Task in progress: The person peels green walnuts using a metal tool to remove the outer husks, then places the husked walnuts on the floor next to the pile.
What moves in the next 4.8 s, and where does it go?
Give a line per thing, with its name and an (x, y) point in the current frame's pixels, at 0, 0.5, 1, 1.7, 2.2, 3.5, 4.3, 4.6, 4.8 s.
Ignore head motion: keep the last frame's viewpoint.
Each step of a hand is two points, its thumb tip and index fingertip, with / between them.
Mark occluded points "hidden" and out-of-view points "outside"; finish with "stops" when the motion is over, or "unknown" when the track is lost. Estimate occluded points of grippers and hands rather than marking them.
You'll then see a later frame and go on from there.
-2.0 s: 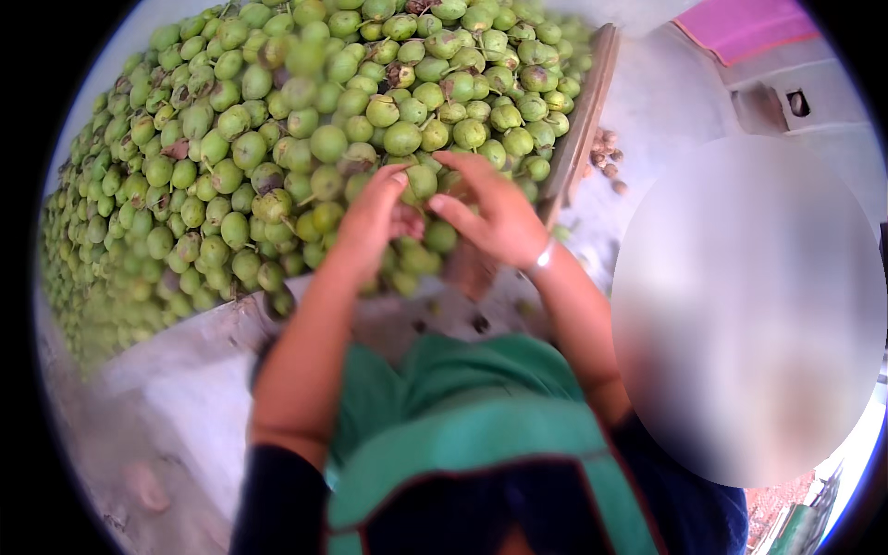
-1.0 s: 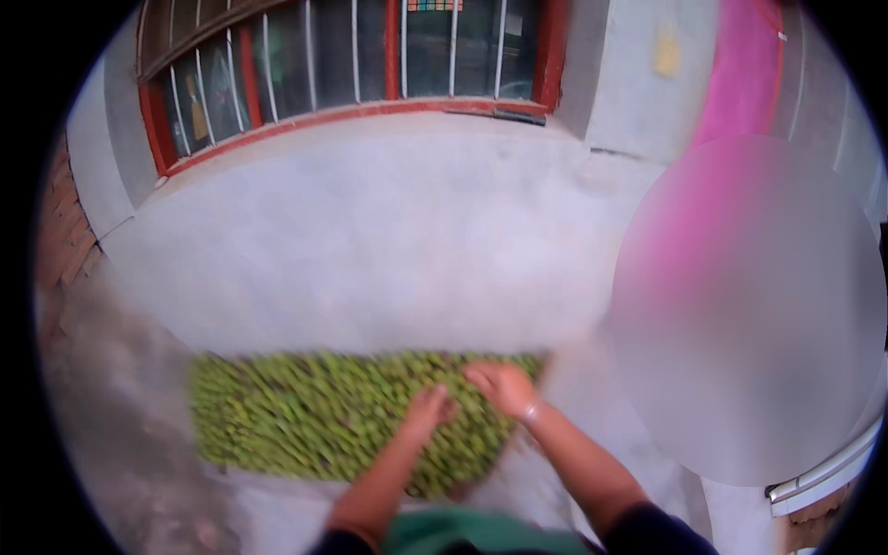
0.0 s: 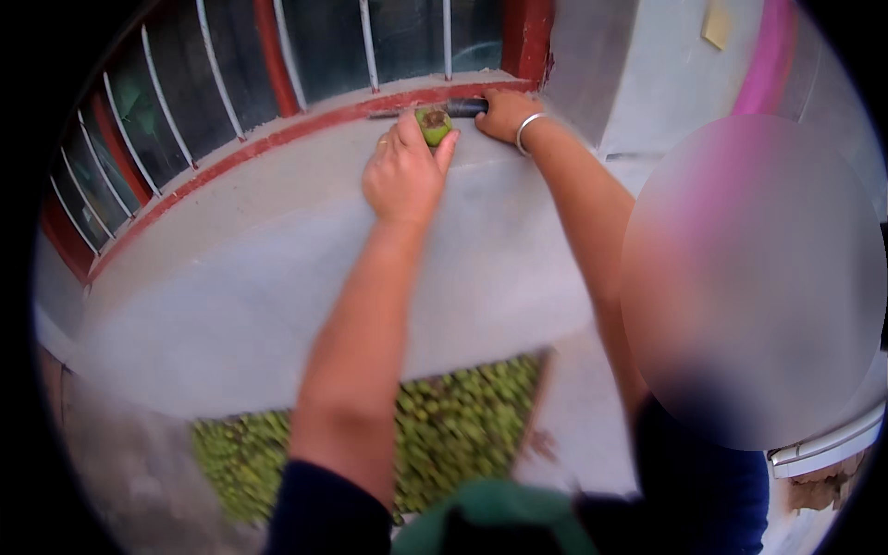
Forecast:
metal knife with black handle: (452, 108) (605, 450) outside outside (678, 541) (617, 525) (536, 500) (536, 489) (531, 488)
green walnut: (434, 126) (347, 85) outside outside (673, 549) (619, 524) (545, 508) (538, 489) (534, 483)
brown husked walnut: hidden hidden (693, 520) (693, 520) (693, 520) hidden (562, 435) (550, 445) (550, 445)
left hand: (454, 134)/(412, 113) (385, 92)/(354, 72) outside (698, 552)/outside (674, 547)/(669, 548) (618, 526)/(614, 524) (545, 509)/(541, 502) (534, 491)/(534, 484) (528, 487)/(531, 479)
right hand: (481, 116)/(486, 96) (576, 475)/(581, 468) outside outside (695, 539)/(696, 537) (635, 503)/(634, 495) (553, 431)/(555, 421) (560, 425)/(565, 416) (544, 482)/(540, 471)

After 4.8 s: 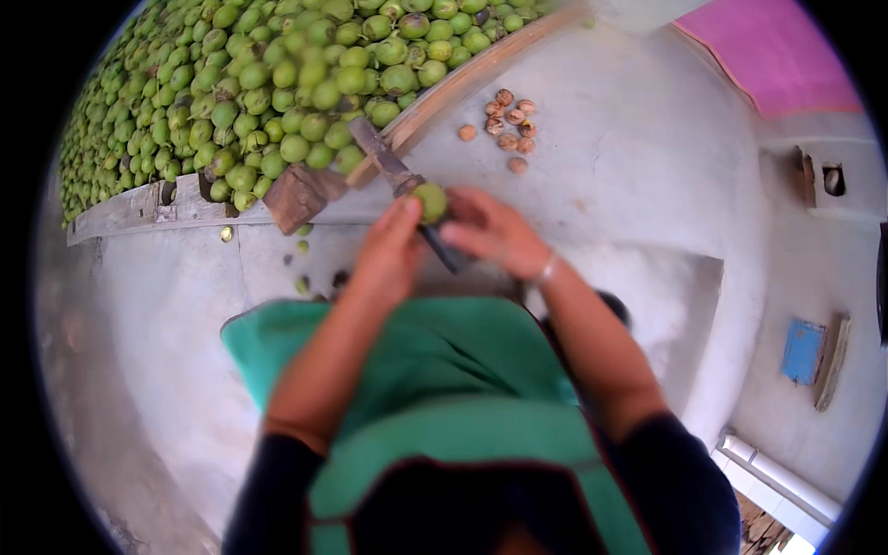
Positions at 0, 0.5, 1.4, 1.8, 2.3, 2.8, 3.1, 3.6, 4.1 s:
metal knife with black handle: (408, 191) (442, 155) (426, 195) (413, 203) (412, 208) (402, 222) (412, 226) (399, 230) (404, 232)
green walnut: (429, 203) (387, 185) (369, 191) (370, 194) (370, 195) (368, 205) (369, 210) (364, 230) (365, 225)
left hand: (407, 198)/(428, 190) (377, 185)/(378, 165) (360, 198)/(365, 179) (366, 196)/(366, 180) (374, 199)/(361, 178) (376, 208)/(365, 186) (380, 212)/(369, 190) (395, 240)/(390, 203) (399, 237)/(384, 203)
right hand: (455, 217)/(460, 189) (463, 220)/(459, 192) (435, 255)/(433, 220) (440, 245)/(444, 205) (439, 245)/(447, 212) (432, 258)/(439, 228) (440, 255)/(442, 222) (419, 297)/(412, 275) (431, 268)/(430, 238)

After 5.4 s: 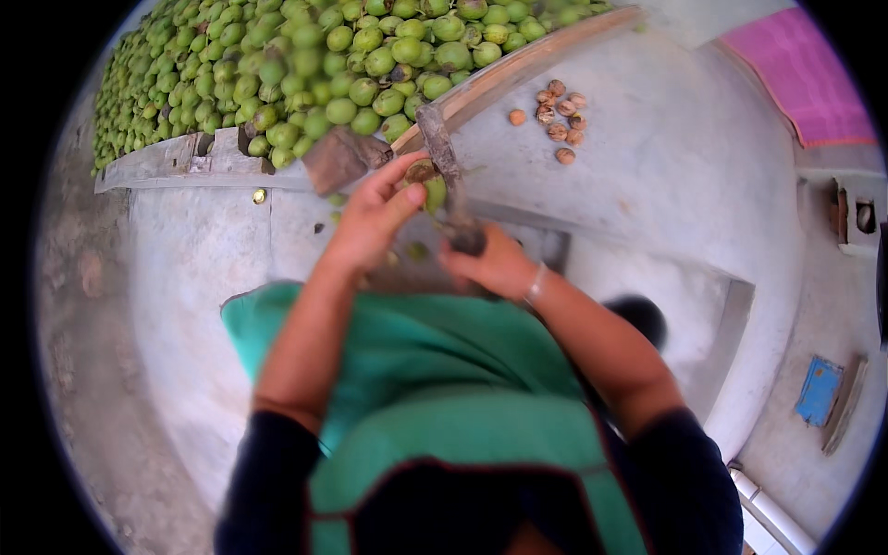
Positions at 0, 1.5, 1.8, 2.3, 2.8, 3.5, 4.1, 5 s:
metal knife with black handle: (450, 186) (506, 174) (502, 144) (493, 169) (542, 103) (441, 71) (424, 56) (404, 75)
green walnut: (426, 185) (446, 210) (431, 188) (447, 184) (491, 113) hidden hidden (365, 110)
left hand: (423, 192)/(425, 159) (427, 185)/(450, 198) (418, 169)/(434, 180) (444, 173)/(450, 179) (454, 100)/(467, 116) (358, 45)/(370, 47) (308, 26)/(296, 17) (356, 117)/(368, 97)
right hand: (445, 262)/(448, 254) (474, 203)/(475, 202) (472, 167)/(472, 165) (469, 174)/(469, 171) (508, 109)/(510, 112) (398, 108)/(409, 102) (386, 91)/(395, 87) (370, 116)/(380, 100)

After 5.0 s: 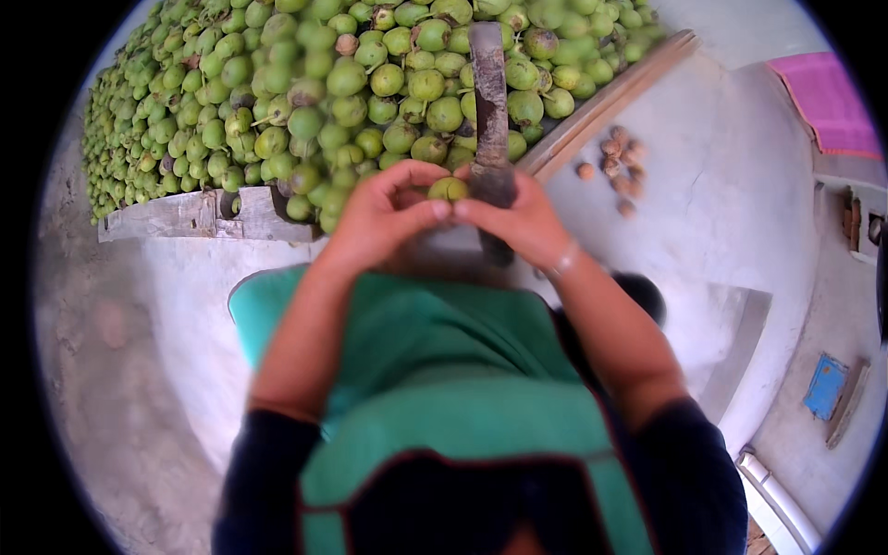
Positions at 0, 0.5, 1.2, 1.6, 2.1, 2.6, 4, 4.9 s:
metal knife with black handle: (490, 150) (513, 155) (478, 155) (477, 160) (476, 152) (417, 220) (485, 163) (552, 222)
green walnut: (448, 193) (427, 182) (448, 205) (449, 213) (423, 201) (407, 194) (444, 219) (487, 254)
left hand: (442, 206)/(447, 174) (411, 184)/(426, 158) (446, 204)/(442, 201) (434, 203)/(447, 207) (401, 177)/(426, 193) (385, 169)/(415, 197) (437, 207)/(446, 203) (486, 264)/(488, 234)
right hand: (459, 206)/(461, 175) (477, 229)/(471, 198) (451, 228)/(460, 187) (451, 235)/(452, 199) (454, 215)/(463, 183) (445, 246)/(449, 218) (445, 248)/(455, 196) (503, 272)/(509, 239)

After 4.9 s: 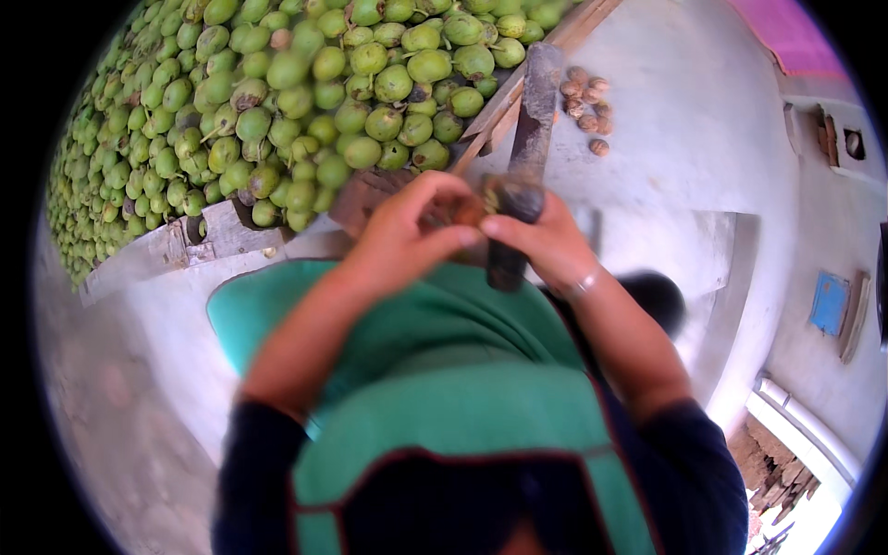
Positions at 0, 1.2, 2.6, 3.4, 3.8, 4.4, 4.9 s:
metal knife with black handle: (527, 166) (449, 202) (447, 166) (495, 214) (488, 262) (484, 243) (493, 245)
green walnut: hidden (426, 188) (421, 171) (480, 226) (490, 245) (474, 221) (483, 223)
left hand: (466, 222)/(462, 192) (399, 169)/(428, 185) (401, 167)/(423, 148) (484, 232)/(487, 207) (484, 241)/(499, 226) (460, 197)/(487, 218) (472, 197)/(492, 215)
right hand: (486, 227)/(485, 194) (462, 232)/(475, 201) (446, 233)/(462, 201) (476, 271)/(494, 248) (498, 279)/(512, 260) (494, 274)/(509, 248) (488, 266)/(507, 244)

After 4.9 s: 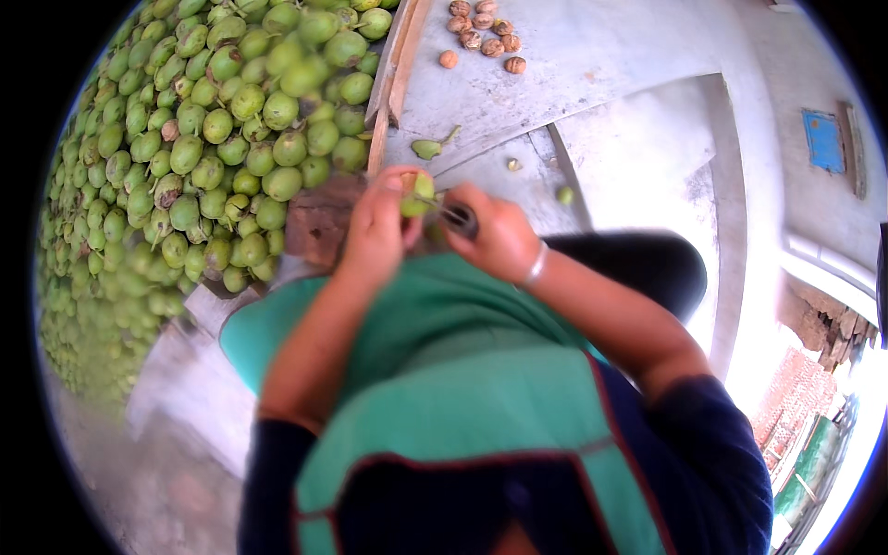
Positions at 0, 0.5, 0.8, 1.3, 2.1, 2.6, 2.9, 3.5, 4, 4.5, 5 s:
metal knife with black handle: (441, 208) (459, 157) (431, 204) (429, 208) (455, 161) (441, 201) (415, 192) (445, 201) (438, 104) outside outside
green walnut: (416, 193) (421, 172) (405, 196) (406, 208) (418, 201) (402, 179) (415, 180) (420, 186) hidden hidden hidden
left hand: (391, 174)/(425, 180) (403, 171)/(429, 168) (385, 173)/(413, 196) (376, 174)/(410, 197) (398, 175)/(415, 186) (382, 162)/(413, 179) (394, 170)/(417, 191) (405, 176)/(419, 195) (418, 133)/(440, 141) (215, 107)/(214, 94) (162, 128)/(159, 121)
right hand: (447, 230)/(454, 200) (450, 221)/(463, 194) (449, 227)/(452, 199) (435, 235)/(439, 208) (429, 211)/(436, 186) (442, 221)/(450, 189) (452, 216)/(453, 185) (456, 212)/(463, 187) (438, 156)/(458, 116) (458, 0)/outside outside

